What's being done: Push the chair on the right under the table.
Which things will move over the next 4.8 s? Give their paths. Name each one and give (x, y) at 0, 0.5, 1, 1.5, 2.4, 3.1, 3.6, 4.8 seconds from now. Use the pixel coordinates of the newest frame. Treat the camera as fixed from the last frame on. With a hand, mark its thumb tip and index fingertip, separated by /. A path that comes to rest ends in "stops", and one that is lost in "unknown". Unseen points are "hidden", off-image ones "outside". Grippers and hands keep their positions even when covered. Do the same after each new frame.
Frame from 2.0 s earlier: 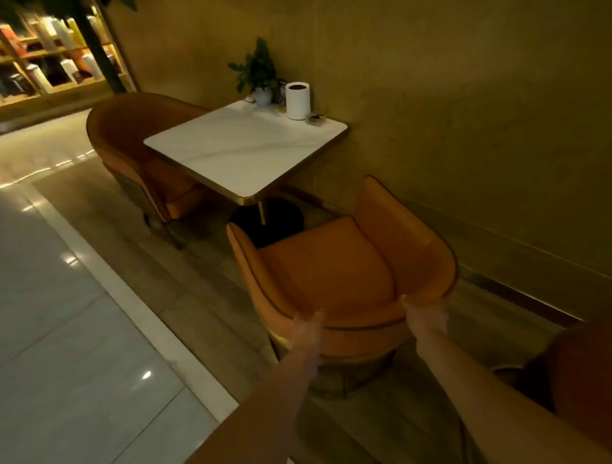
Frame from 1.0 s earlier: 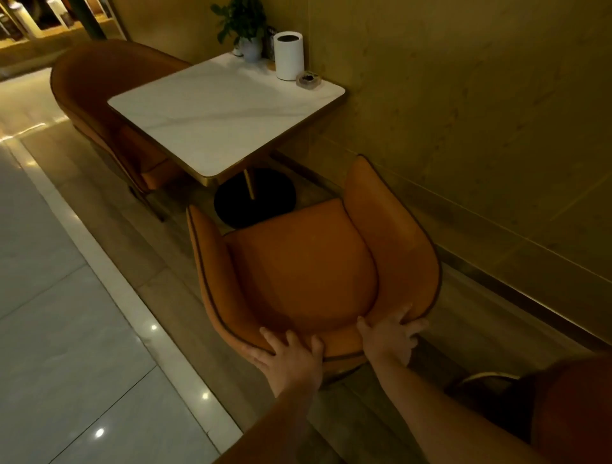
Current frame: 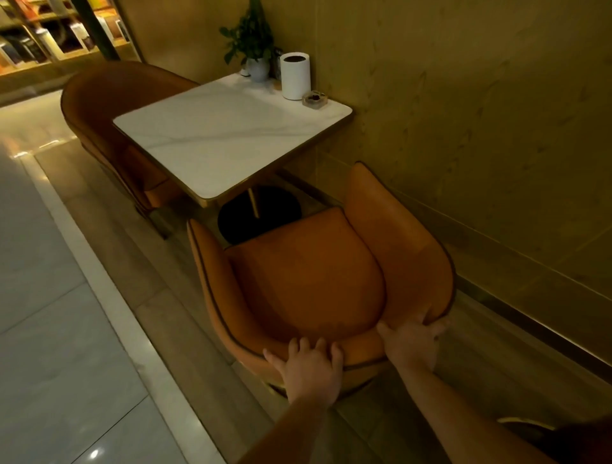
orange leather armchair: (318, 282) (321, 271) (319, 260) (316, 259) (326, 248) stops
left hand: (333, 344)/(326, 354) (354, 314)/(348, 326) (368, 288)/(361, 298) (369, 286)/(363, 295) (331, 287)/(316, 266) (263, 295)/(247, 266) (115, 261)/(112, 232) (25, 144)/(21, 131)
right hand: (378, 321)/(429, 302) (390, 291)/(430, 270) (399, 267)/(431, 246) (400, 262)/(431, 244) (363, 271)/(372, 253) (308, 284)/(321, 259) (172, 236)/(196, 212) (66, 128)/(86, 123)

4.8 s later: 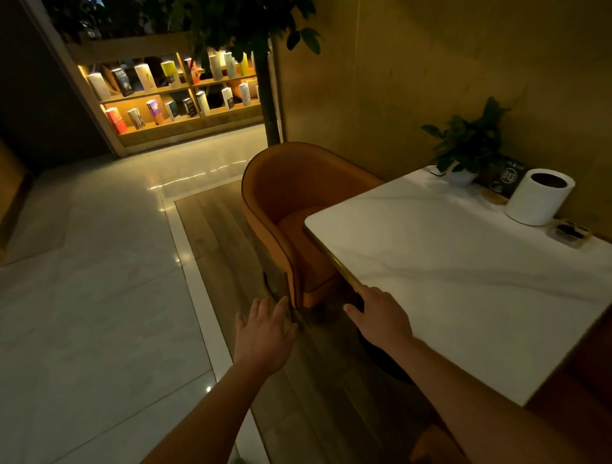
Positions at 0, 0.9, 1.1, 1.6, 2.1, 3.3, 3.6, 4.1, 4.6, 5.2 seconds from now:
orange leather armchair: (295, 225) (295, 225) (295, 225) (295, 225) (296, 204) (319, 216) (330, 216) (343, 216) (353, 220) (357, 223)
left hand: (295, 320)/(284, 292) (248, 204)/(250, 192) (254, 195)/(257, 186) (249, 186)/(260, 189) (246, 182)/(255, 188) (265, 182)/(265, 184) (273, 180)/(273, 182) (284, 175)/(284, 178) (290, 174)/(289, 177) (290, 171)/(298, 173)
right hand: (345, 302)/(356, 285) (267, 209)/(280, 206) (268, 203)/(280, 201) (259, 201)/(271, 204) (250, 198)/(257, 209) (261, 191)/(276, 201) (268, 187)/(285, 197) (280, 183)/(296, 193) (286, 182)/(302, 192) (295, 179)/(302, 191)

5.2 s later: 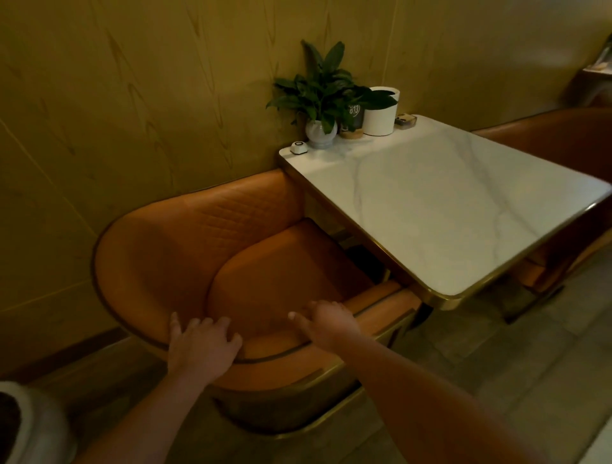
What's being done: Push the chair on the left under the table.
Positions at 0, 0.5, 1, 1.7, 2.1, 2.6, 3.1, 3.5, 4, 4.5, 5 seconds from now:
left hand: (239, 326)/(232, 317) (286, 316)/(268, 272) (534, 347)/(489, 259) outside outside outside outside outside outside outside outside
right hand: (290, 311)/(304, 313) (357, 308)/(365, 280) outside/(611, 301) outside outside outside outside outside outside outside outside

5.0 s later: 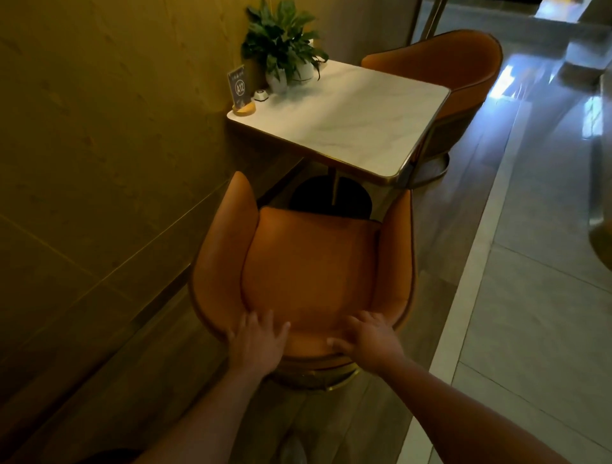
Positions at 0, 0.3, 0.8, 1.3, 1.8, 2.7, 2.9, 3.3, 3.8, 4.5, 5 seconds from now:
orange leather armchair: (306, 276) (308, 277) (307, 275) (295, 260) (289, 253) (279, 250) (278, 248) (277, 247) (272, 248) stops
left hand: (286, 320)/(270, 307) (291, 323)/(276, 314) (285, 321)/(271, 310) (253, 291)/(244, 285) (237, 275)/(230, 269) (210, 267)/(206, 264) (211, 266)/(207, 261) (212, 266)/(208, 257) (229, 260)/(218, 232) (297, 220)/(283, 197) (364, 191)/(345, 168)
right hand: (329, 340)/(341, 317) (337, 367)/(338, 325) (330, 364)/(329, 322) (292, 306)/(300, 300) (272, 289)/(283, 291) (238, 285)/(255, 289) (237, 284)/(254, 287) (247, 281)/(265, 284) (257, 250)/(274, 236) (327, 215)/(336, 196) (407, 186)/(407, 172)

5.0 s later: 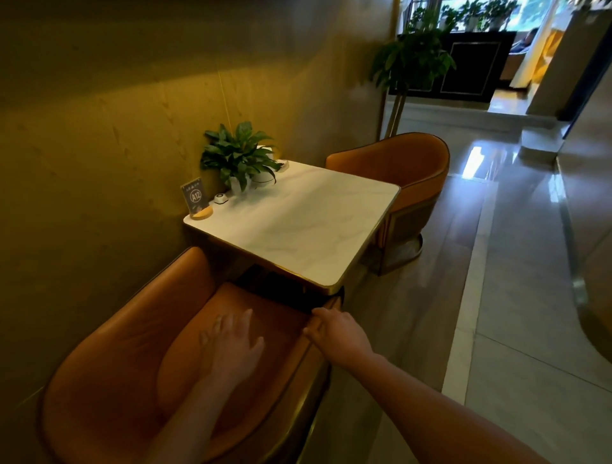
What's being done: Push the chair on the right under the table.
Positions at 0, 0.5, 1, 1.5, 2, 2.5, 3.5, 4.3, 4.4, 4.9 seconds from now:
left hand: (261, 332)/(247, 303) (326, 269)/(315, 249) (359, 222)/(349, 208) (411, 189)/(400, 180) (429, 165)/(418, 160) (434, 156)/(423, 151) (442, 149)/(436, 157) (436, 147)/(432, 158) stops
right hand: (305, 326)/(314, 304) (351, 267)/(356, 254) (382, 217)/(384, 211) (430, 184)/(430, 179) (445, 158)/(443, 157) (449, 142)/(445, 143) (440, 138)/(435, 140) (431, 136)/(428, 140) stops

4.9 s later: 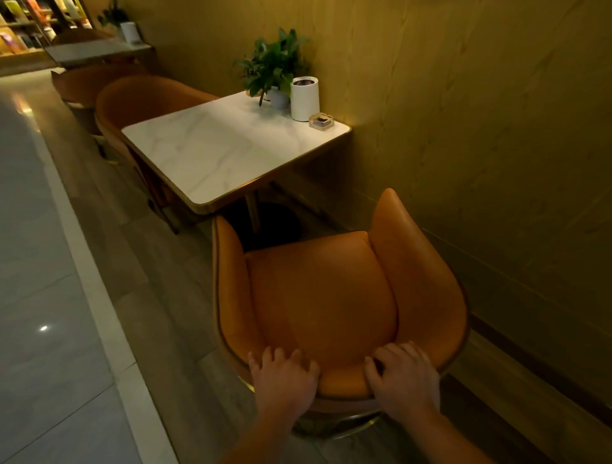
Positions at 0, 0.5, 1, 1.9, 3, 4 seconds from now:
orange leather armchair: (330, 298) (338, 286) (347, 270) (351, 253) (355, 247) (349, 244)
left hand: (312, 359)/(303, 359) (345, 330)/(333, 334) (386, 298)/(373, 305) (407, 258)/(388, 263) (399, 262)/(368, 265) (387, 258)/(366, 263)
right hand: (366, 354)/(371, 362) (397, 320)/(401, 329) (428, 281)/(427, 288) (439, 242)/(444, 249) (413, 241)/(411, 256) (406, 242)/(422, 247)

